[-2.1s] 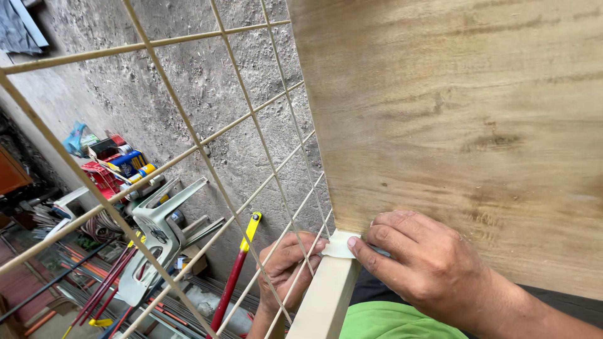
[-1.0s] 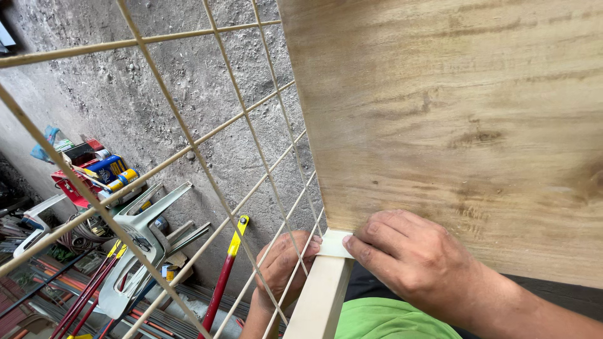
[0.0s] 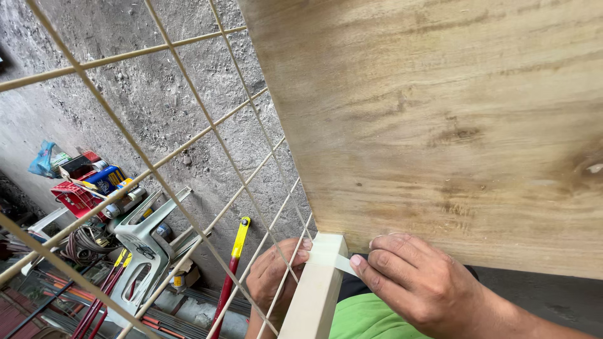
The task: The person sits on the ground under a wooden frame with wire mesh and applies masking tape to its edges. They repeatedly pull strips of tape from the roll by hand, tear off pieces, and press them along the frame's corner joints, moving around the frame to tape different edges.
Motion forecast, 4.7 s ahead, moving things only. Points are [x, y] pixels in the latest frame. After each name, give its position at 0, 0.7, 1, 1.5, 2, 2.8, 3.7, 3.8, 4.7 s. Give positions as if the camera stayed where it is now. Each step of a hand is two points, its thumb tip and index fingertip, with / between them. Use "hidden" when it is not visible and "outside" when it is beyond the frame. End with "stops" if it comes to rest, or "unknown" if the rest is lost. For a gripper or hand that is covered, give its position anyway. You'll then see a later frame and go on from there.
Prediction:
masking tape roll with blue core: hidden hidden hidden hidden hidden hidden outside [577, 311] outside
strip of masking tape: [331, 260] [331, 256] [330, 247] stops
left hand: [311, 257]/[303, 250] [295, 257]/[285, 246] [290, 264]/[276, 243] [283, 230]/[248, 225] [286, 199]/[265, 179] [345, 240]/[321, 227] [430, 285]/[424, 275] [463, 306]/[459, 298] outside
right hand: [375, 282]/[357, 257] [350, 291]/[342, 264] [346, 302]/[341, 268] [398, 267]/[400, 242] [514, 292]/[519, 277] [321, 302]/[274, 284] outside [577, 313]/[556, 282] outside

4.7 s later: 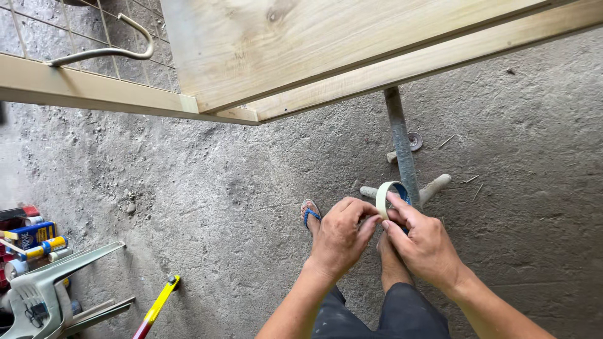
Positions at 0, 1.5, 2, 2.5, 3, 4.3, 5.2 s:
masking tape roll with blue core: [393, 200] [408, 209] [409, 210] [411, 211] [410, 214] [445, 173] [409, 73]
strip of masking tape: hidden hidden hidden hidden hidden [413, 181] [313, 198]
left hand: [377, 218]/[372, 211] [382, 220]/[376, 218] [383, 222]/[382, 218] [383, 221]/[379, 218] [384, 220]/[376, 207] [413, 197]/[405, 143] [306, 192]/[313, 188]
right hand: [387, 222]/[390, 190] [392, 231]/[391, 211] [393, 233]/[393, 214] [400, 234]/[399, 221] [400, 236]/[407, 233] [437, 208]/[432, 200] [400, 98]/[411, 111]

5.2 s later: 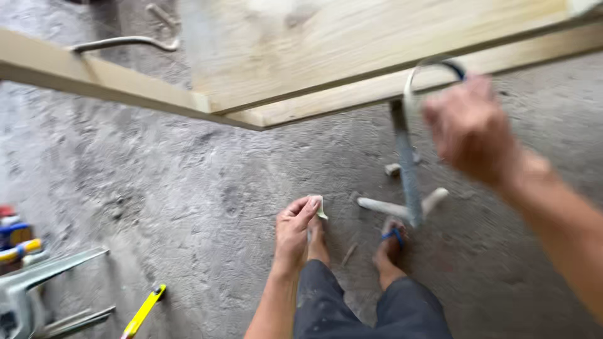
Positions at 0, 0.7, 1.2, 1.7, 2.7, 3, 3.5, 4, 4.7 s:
strip of masking tape: [319, 206] [266, 175] [214, 127] [209, 144] [210, 144] [209, 144] [210, 154] [209, 163] [203, 175]
left hand: [314, 200]/[320, 196] [226, 182]/[249, 171] [176, 172]/[184, 167] [196, 166]/[193, 158] [197, 168]/[193, 159] [192, 165]/[188, 155] [189, 176]/[190, 169] [186, 185]/[188, 174] [188, 188]/[182, 173]
right hand: [420, 109]/[429, 122] [275, 180]/[273, 179] [225, 129]/[229, 151] [209, 137]/[221, 157] [218, 137]/[220, 154] [222, 148]/[239, 168] [231, 147]/[237, 166] [236, 159]/[234, 181] [221, 186]/[216, 205]

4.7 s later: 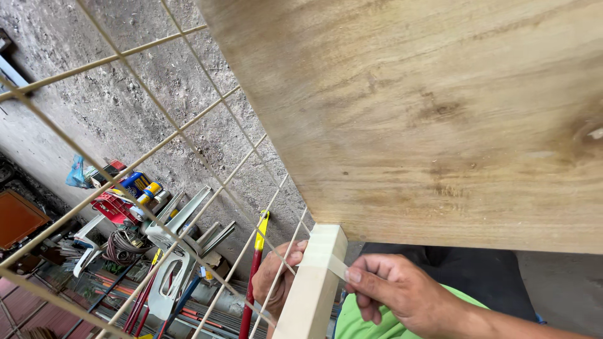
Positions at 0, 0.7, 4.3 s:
strip of masking tape: [326, 263] [298, 248] [298, 248]
left hand: [306, 262]/[296, 253] [316, 281]/[269, 254] [401, 157]/[394, 154]
right hand: [354, 273]/[352, 293] [377, 248]/[376, 255] [566, 101]/[580, 79]

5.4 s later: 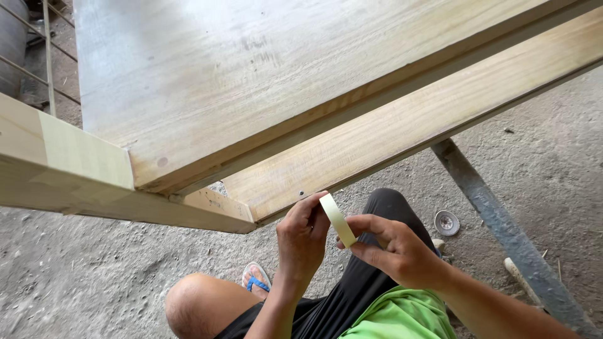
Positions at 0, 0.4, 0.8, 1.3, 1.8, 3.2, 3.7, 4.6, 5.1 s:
masking tape roll with blue core: [337, 220] [346, 201] [348, 201] [353, 198] [346, 210] [345, 238] [332, 233] [310, 209] [314, 195]
strip of masking tape: hidden hidden hidden hidden hidden hidden [302, 255] [297, 242] [313, 224]
left hand: [325, 206]/[323, 190] [341, 219]/[329, 201] [346, 222]/[334, 221] [339, 215]/[333, 208] [322, 230]/[321, 231] [318, 258]/[318, 258] [283, 260]/[285, 261] [269, 256]/[251, 240] [324, 226]/[301, 197]
right hand: [356, 250]/[342, 230] [360, 229]/[352, 220] [369, 225]/[356, 220] [370, 222]/[360, 217] [366, 237]/[353, 228] [343, 266]/[352, 260] [328, 253]/[345, 254] [320, 238]/[330, 231] [328, 225]/[333, 218]

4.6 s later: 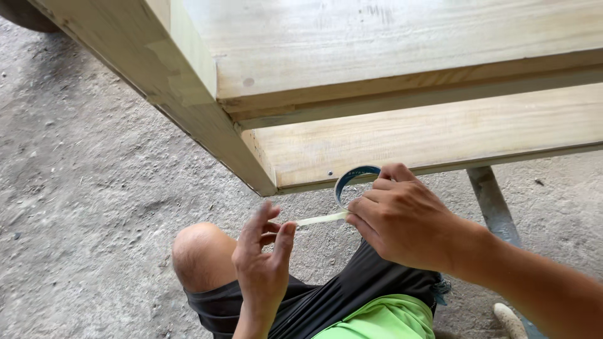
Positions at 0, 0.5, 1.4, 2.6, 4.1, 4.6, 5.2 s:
masking tape roll with blue core: [359, 186] [370, 172] [420, 172] [444, 112] hidden hidden hidden
strip of masking tape: [320, 219] [342, 205] hidden [296, 217] [249, 248] [268, 231] [260, 231]
left hand: [288, 224]/[274, 204] [352, 211]/[336, 177] [329, 220]/[332, 226] [272, 218]/[284, 190] [247, 250]/[246, 248] [258, 236]/[255, 235] [254, 233]/[254, 233]
right hand: [346, 221]/[356, 219] [360, 210]/[366, 206] [418, 223]/[414, 214] [306, 222]/[299, 222] [289, 236]/[272, 204] [279, 231]/[279, 219] [291, 219]/[287, 201]

